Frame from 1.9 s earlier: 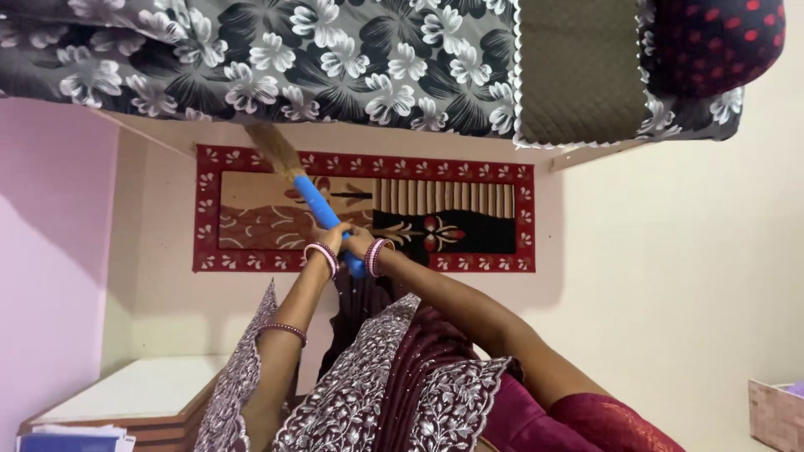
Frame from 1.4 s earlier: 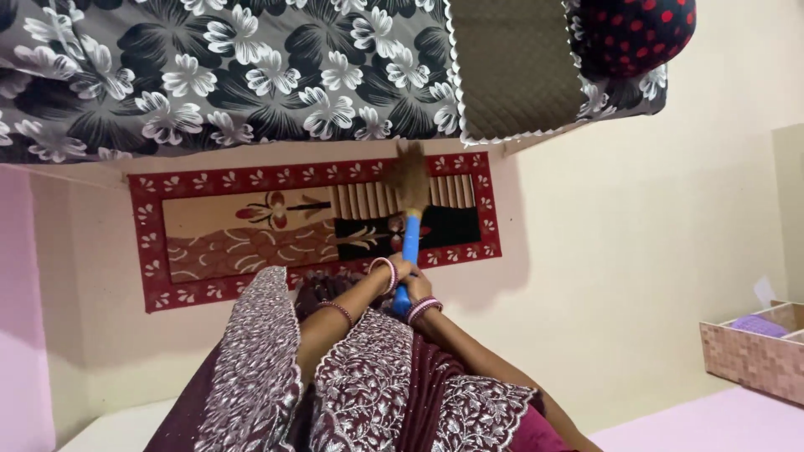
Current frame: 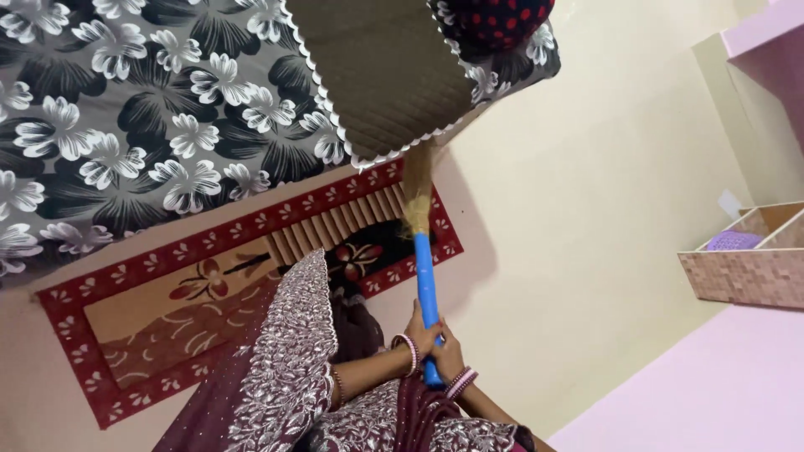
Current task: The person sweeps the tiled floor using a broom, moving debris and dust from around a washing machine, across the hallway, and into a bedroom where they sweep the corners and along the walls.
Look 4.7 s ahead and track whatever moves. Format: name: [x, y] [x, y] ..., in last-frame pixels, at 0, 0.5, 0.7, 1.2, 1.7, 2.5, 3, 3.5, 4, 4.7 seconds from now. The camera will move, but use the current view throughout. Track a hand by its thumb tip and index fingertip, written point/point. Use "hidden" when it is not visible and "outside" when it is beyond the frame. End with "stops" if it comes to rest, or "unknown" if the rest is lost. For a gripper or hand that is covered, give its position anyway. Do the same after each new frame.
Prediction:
grass broom with blue handle: [422, 249] [313, 279] [394, 266] [448, 246] [264, 315] [131, 399] [119, 245] [50, 268] [56, 265] [82, 363]
left hand: [440, 324]/[423, 299] [360, 308]/[337, 298] [428, 308]/[406, 296] [483, 296]/[461, 282] [350, 320]/[317, 321] [212, 354]/[201, 368] [193, 264]/[178, 262] [117, 271]/[127, 268] [124, 256]/[150, 264] [169, 326]/[183, 327]
right hand: [423, 342]/[436, 314] [343, 331]/[338, 320] [404, 318]/[400, 308] [466, 306]/[460, 291] [355, 337]/[344, 327] [232, 367]/[216, 362] [200, 278]/[191, 268] [141, 267]/[130, 250] [136, 286]/[129, 273] [203, 352]/[190, 333]

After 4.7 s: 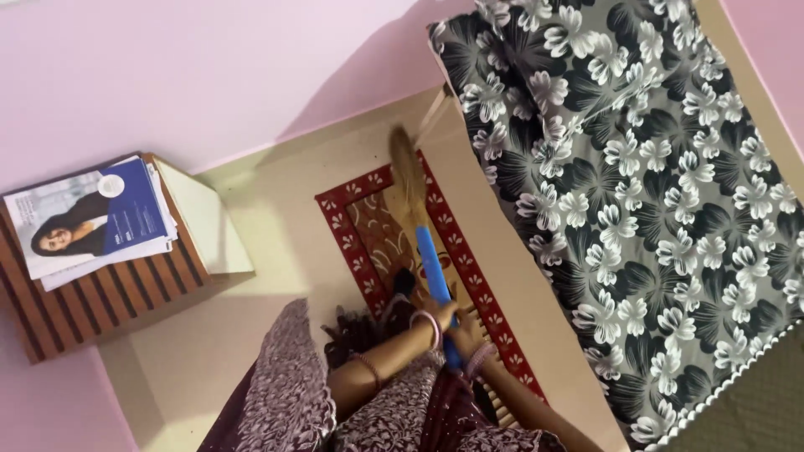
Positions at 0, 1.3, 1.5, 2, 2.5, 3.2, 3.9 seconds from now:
grass broom with blue handle: [425, 239] [412, 125] [400, 108] [363, 166] [382, 171] [387, 189] [349, 202]
left hand: [459, 301]/[448, 302] [402, 180]/[394, 152] [379, 148]/[379, 123] [392, 230]/[397, 239] [413, 198]/[403, 208] [433, 221]/[433, 226] [407, 216]/[415, 224]
right hand: [443, 333]/[450, 314] [386, 184]/[384, 182] [364, 131]/[363, 130] [373, 236]/[375, 228] [389, 228]/[397, 221] [434, 245]/[429, 230] [416, 248]/[405, 224]

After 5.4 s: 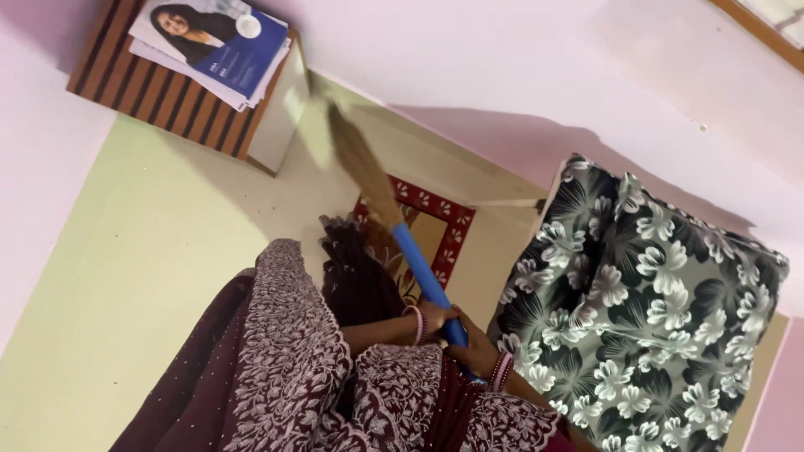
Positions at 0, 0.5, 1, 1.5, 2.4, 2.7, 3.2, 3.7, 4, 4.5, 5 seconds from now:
grass broom with blue handle: [403, 236] [365, 266] [347, 288] [338, 340] [327, 299] [228, 320] [200, 254] [95, 349] [89, 294] [86, 266] [89, 229]
left hand: [463, 310]/[460, 314] [409, 289]/[397, 293] [422, 327]/[399, 330] [388, 361]/[383, 365] [366, 326]/[372, 321] [281, 311]/[297, 309] [281, 270]/[296, 273] [184, 297]/[207, 290] [203, 271]/[237, 274] [155, 240]/[175, 235] [185, 200]/[206, 215]
right hand: [447, 347]/[452, 305] [384, 317]/[385, 294] [418, 389]/[409, 350] [364, 416]/[362, 385] [344, 359]/[347, 341] [275, 352]/[271, 335] [274, 309]/[273, 286] [151, 348]/[163, 338] [175, 335]/[176, 312] [160, 268]/[158, 259] [169, 247]/[168, 230]

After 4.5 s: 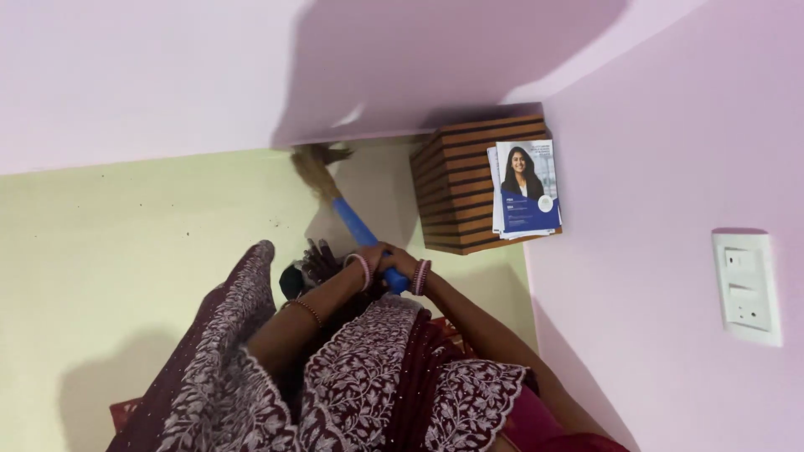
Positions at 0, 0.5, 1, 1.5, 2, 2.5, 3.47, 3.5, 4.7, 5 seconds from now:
grass broom with blue handle: [343, 210] [392, 215] [212, 249] [288, 234] [212, 283] [202, 263] [194, 307] [200, 302] outside [5, 245]
left hand: [390, 244]/[395, 250] [449, 263]/[434, 272] [270, 259]/[281, 265] [353, 270]/[354, 269] [274, 293]/[284, 293] [292, 281]/[296, 277] [287, 304]/[280, 311] [290, 298]/[286, 305] [79, 241]/[121, 243] [61, 242]/[97, 237]
right hand: [378, 265]/[374, 251] [440, 297]/[433, 275] [264, 297]/[261, 276] [305, 319]/[308, 302] [259, 325]/[262, 323] [267, 338]/[264, 323] [291, 346]/[288, 343] [292, 343]/[290, 341] outside [16, 283]/[36, 281]

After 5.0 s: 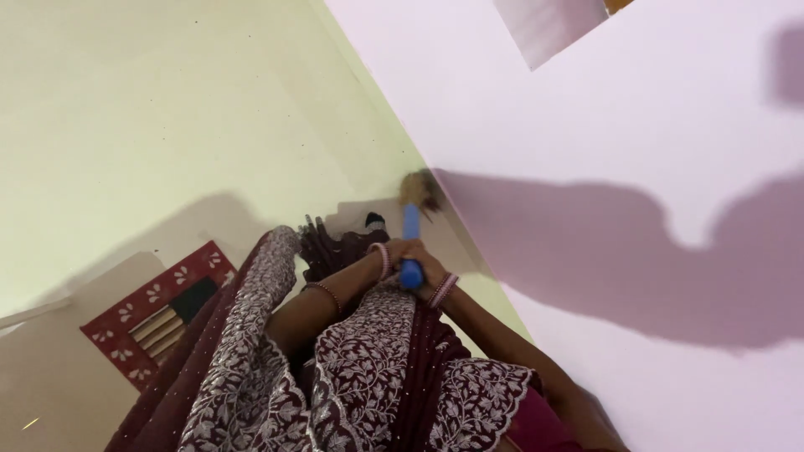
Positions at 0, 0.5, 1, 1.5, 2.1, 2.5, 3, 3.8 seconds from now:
grass broom with blue handle: [411, 216] [391, 149] [326, 154] [308, 194] [397, 403] [380, 315] [368, 403] [327, 340]
left hand: [424, 244]/[427, 253] [446, 207]/[428, 218] [373, 178]/[373, 184] [402, 204]/[388, 212] [414, 331]/[423, 321] [419, 272]/[426, 265] [405, 330]/[409, 331] [372, 280]/[368, 294]
right hand: [406, 254]/[401, 253] [440, 228]/[431, 226] [367, 197]/[362, 200] [421, 241]/[398, 215] [452, 355]/[435, 352] [445, 309]/[434, 298] [443, 345]/[422, 346] [404, 309]/[392, 306]

